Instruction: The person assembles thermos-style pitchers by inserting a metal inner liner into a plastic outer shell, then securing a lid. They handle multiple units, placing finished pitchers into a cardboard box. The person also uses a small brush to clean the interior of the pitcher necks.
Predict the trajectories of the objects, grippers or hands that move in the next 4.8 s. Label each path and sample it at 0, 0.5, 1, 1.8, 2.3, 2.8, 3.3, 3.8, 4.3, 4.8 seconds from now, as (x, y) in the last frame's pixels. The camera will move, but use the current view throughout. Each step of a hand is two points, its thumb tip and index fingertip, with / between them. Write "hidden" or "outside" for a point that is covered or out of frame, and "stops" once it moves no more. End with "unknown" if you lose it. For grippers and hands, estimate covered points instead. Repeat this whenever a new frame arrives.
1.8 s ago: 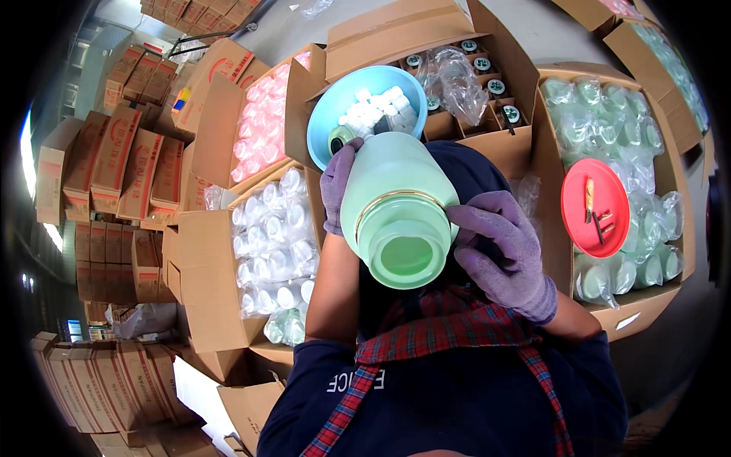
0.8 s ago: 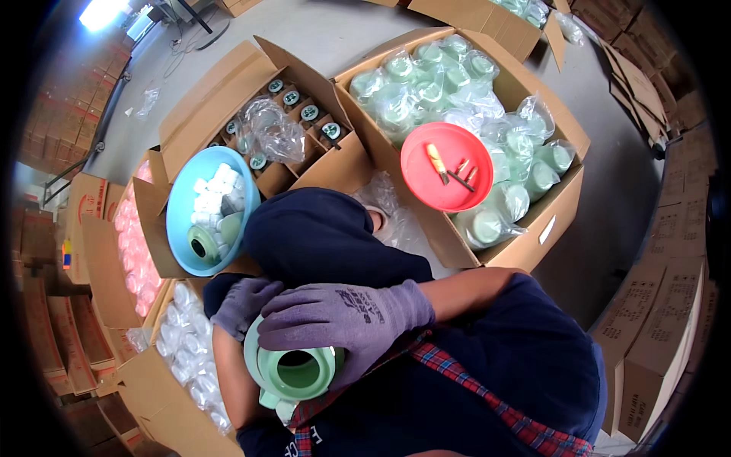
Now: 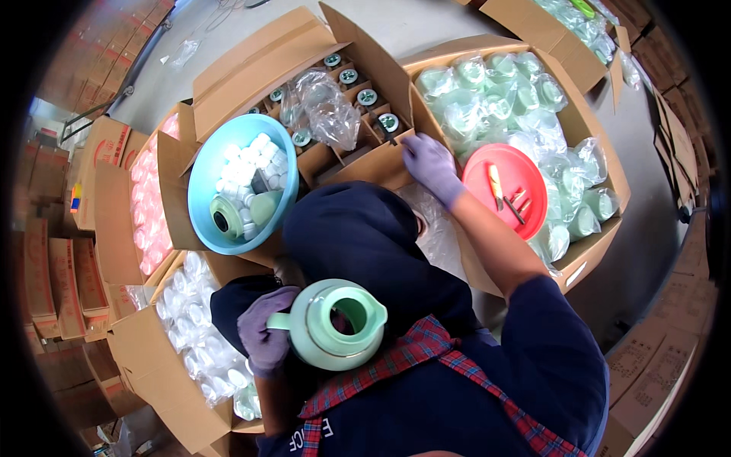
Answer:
green plastic pitcher shell: (331, 324) (333, 317) (334, 330) (357, 340) (343, 340) (350, 340) (341, 343) (339, 348) (352, 345) (313, 338)
thin blade with dark handle: (387, 135) (388, 192) (386, 303) (401, 301) (378, 339) (388, 315) (393, 322) (397, 328) (402, 335) (408, 342)
left hand: (287, 313)/(290, 299) (290, 303)/(296, 284) (297, 307)/(308, 292) (312, 330)/(322, 310) (317, 308)/(328, 299) (311, 312)/(320, 305) (314, 311)/(322, 304) (322, 308)/(340, 303) (308, 327)/(316, 313) (300, 360)/(292, 341)
right hand: (405, 149)/(407, 144) (390, 124)/(392, 121) (408, 300)/(398, 297) (425, 296)/(422, 284) (410, 336)/(386, 318) (427, 316)/(414, 305) (399, 330)/(387, 320) (414, 358)/(401, 346) (437, 323)/(414, 311) (426, 344)/(434, 334)

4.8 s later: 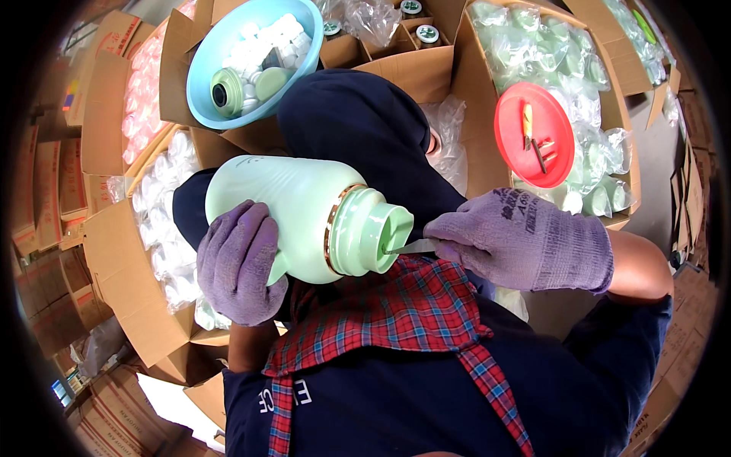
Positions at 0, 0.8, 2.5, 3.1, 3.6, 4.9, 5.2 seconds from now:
green plastic pitcher shell: (299, 219) (315, 210) (321, 257) (303, 224) (304, 203) (299, 165) (299, 165)
thin blade with dark handle: (418, 247) (413, 201) hidden (475, 106) (544, 84) hidden (534, 156)
shiny silver inner liner: (427, 34) (427, 34) (427, 34) (427, 34) (427, 34) outside (217, 4)
left hand: (277, 248)/(271, 219) (290, 237)/(299, 199) (349, 206)/(356, 205) (272, 202)/(273, 175) (283, 272)/(287, 266) (278, 65)/(222, 5) (214, 22)/(153, 19)
right hand: (443, 251)/(451, 243) (451, 211)/(448, 201) (401, 287)/(381, 269) (479, 112)/(468, 87) (540, 103)/(539, 93) outside (279, 13)/outside

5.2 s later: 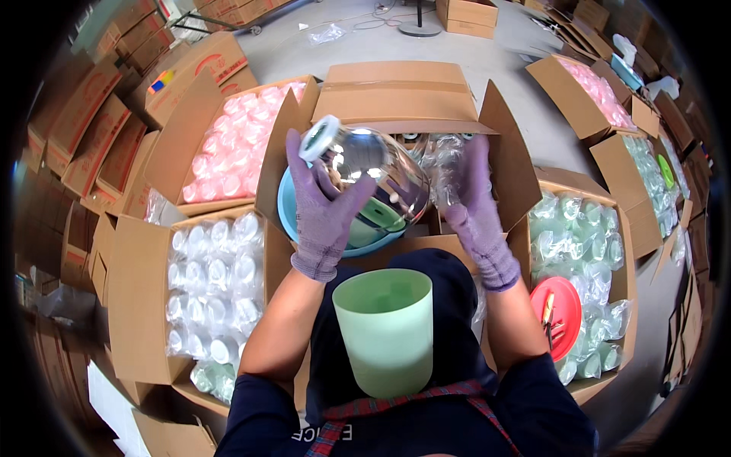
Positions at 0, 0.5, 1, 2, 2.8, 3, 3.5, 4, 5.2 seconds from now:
green plastic pitcher shell: (386, 331) (408, 352) (449, 367) (385, 346) (387, 340) (389, 349) (379, 368) (376, 362) (393, 373)
shiny silver inner liner: (375, 171) (437, 284) (375, 382) (373, 318) (375, 313) hidden hidden hidden hidden
green round base with black center: (311, 214) (311, 214) (311, 214) (311, 214) (376, 304) (386, 310) (376, 319) (378, 315) (396, 372)
left hand: (367, 188)/(306, 132) (386, 394)/(357, 318) (407, 421)/(371, 352) (342, 334)/(335, 291) (320, 328)/(346, 280) (345, 342)/(375, 311) (341, 289)/(343, 268) (330, 296)/(339, 271) (365, 301)/(381, 269)
right hand: (422, 215)/(456, 143) (470, 276)/(435, 219) (495, 366)/(482, 354) (381, 353)/(406, 319) (413, 292)/(387, 256) (436, 310)/(405, 299) (437, 369)/(400, 327) (441, 397)/(398, 346) (428, 383)/(401, 373)

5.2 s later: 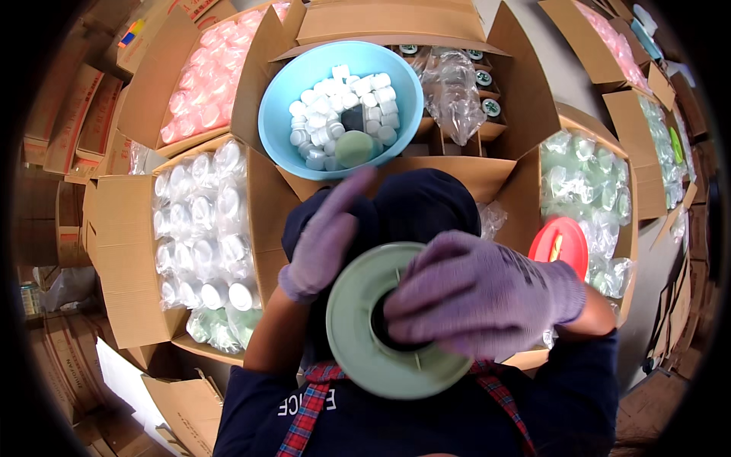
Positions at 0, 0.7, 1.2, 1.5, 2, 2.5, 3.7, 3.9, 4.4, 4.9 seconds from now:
green plastic pitcher shell: (397, 326) (425, 328) (422, 344) (413, 339) (410, 336) (410, 326) (411, 337) (412, 330) (369, 284) (401, 292)
slim dark brush tool: (553, 282) (553, 282) (553, 282) (553, 282) (553, 282) hidden (449, 321) (449, 306) (555, 275) (555, 275)
green round base with black center: (400, 320) (457, 321) (452, 350) (452, 347) (446, 344) (431, 322) (450, 345) (452, 336) (376, 238) hidden
left hand: (363, 231)/(382, 191) (397, 364)/(371, 351) (371, 366)/(353, 345) (374, 364)/(350, 340) (375, 363)/(353, 341) (379, 356)/(350, 345) (394, 367)/(365, 354) (400, 368)/(370, 355) (310, 327)/(331, 308) (349, 311)/(345, 285)
right hand: (440, 342)/(408, 329) (441, 312)/(456, 305) (463, 354)/(445, 339) (469, 347)/(453, 338) (455, 346)/(449, 326) (542, 270)/(552, 255) (457, 334)/(461, 321) (459, 311)/(464, 303) (567, 273)/(576, 264) (426, 162)/(421, 137)

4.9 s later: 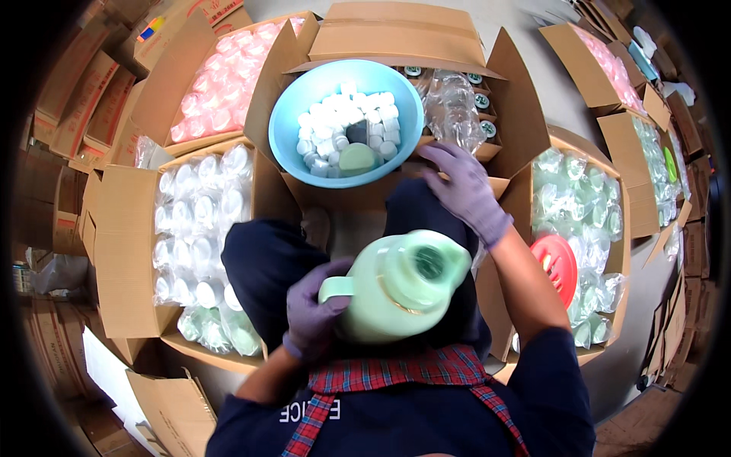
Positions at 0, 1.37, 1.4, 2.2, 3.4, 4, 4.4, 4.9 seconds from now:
green plastic pitcher shell: (397, 291) (380, 300) (381, 299) (378, 298) (379, 288) (371, 291) (418, 292) (395, 293)
shiny silver inner liner: (427, 263) (387, 257) (388, 257) hidden hidden hidden hidden hidden
white stopper: hidden (323, 146) (333, 144) (394, 247) hidden hidden hidden hidden
green cup-shaped lid: (356, 159) hidden hidden (346, 160) (378, 228) (368, 208) (436, 209) (408, 212)
left hand: (347, 305)/(344, 284) (320, 303)/(333, 296) (321, 303)/(334, 297) (327, 298)/(336, 288) (413, 348)/(397, 319) (389, 211)/(390, 162) (226, 259)/(216, 251) (199, 291)/(181, 286)
right hand: (426, 174)/(423, 151) (327, 160)/(309, 135) (336, 161)/(315, 131) (354, 170)/(344, 139) (392, 227)/(374, 197) (408, 198)/(393, 170) (477, 188)/(471, 180) (481, 191)/(476, 180)

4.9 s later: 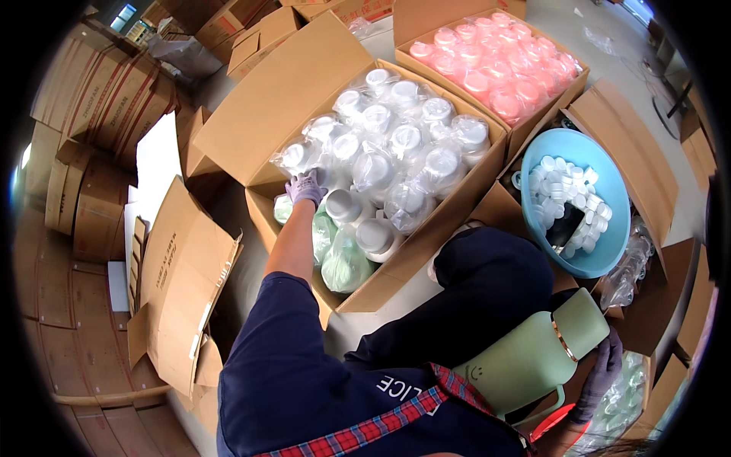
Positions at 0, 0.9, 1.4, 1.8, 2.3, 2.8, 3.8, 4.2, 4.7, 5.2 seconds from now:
green plastic pitcher shell: (520, 366) (507, 358) (507, 358) (507, 358) (507, 358) (507, 358) (277, 152) (251, 191) (272, 195) (285, 180)
green cup-shaped lid: (580, 323) (557, 312) (557, 312) (557, 312) (557, 312) (557, 312) (207, 187) (227, 192) (268, 193) (281, 179)
clear plastic bag: (628, 268) (651, 280) (643, 185) (625, 256) (620, 292) (557, 351) (261, 160) (240, 190) (272, 192) (284, 180)
left hand: (327, 188)/(313, 168) (553, 257)/(582, 185) (619, 217)/(622, 210) (576, 247)/(592, 201) (533, 283)/(564, 251) (484, 331)/(503, 311) (312, 181)/(287, 167) (284, 178)/(282, 179) (315, 193)/(311, 193) (336, 220)/(333, 188)
right hand: (607, 345)/(609, 333) (673, 269)/(669, 258) (613, 274)/(645, 248) (605, 278)/(610, 263) (582, 347)/(606, 323) (506, 404)/(519, 398) (512, 427)/(517, 410) (503, 385)/(507, 368) (505, 354)/(506, 346) (503, 349)/(506, 344)

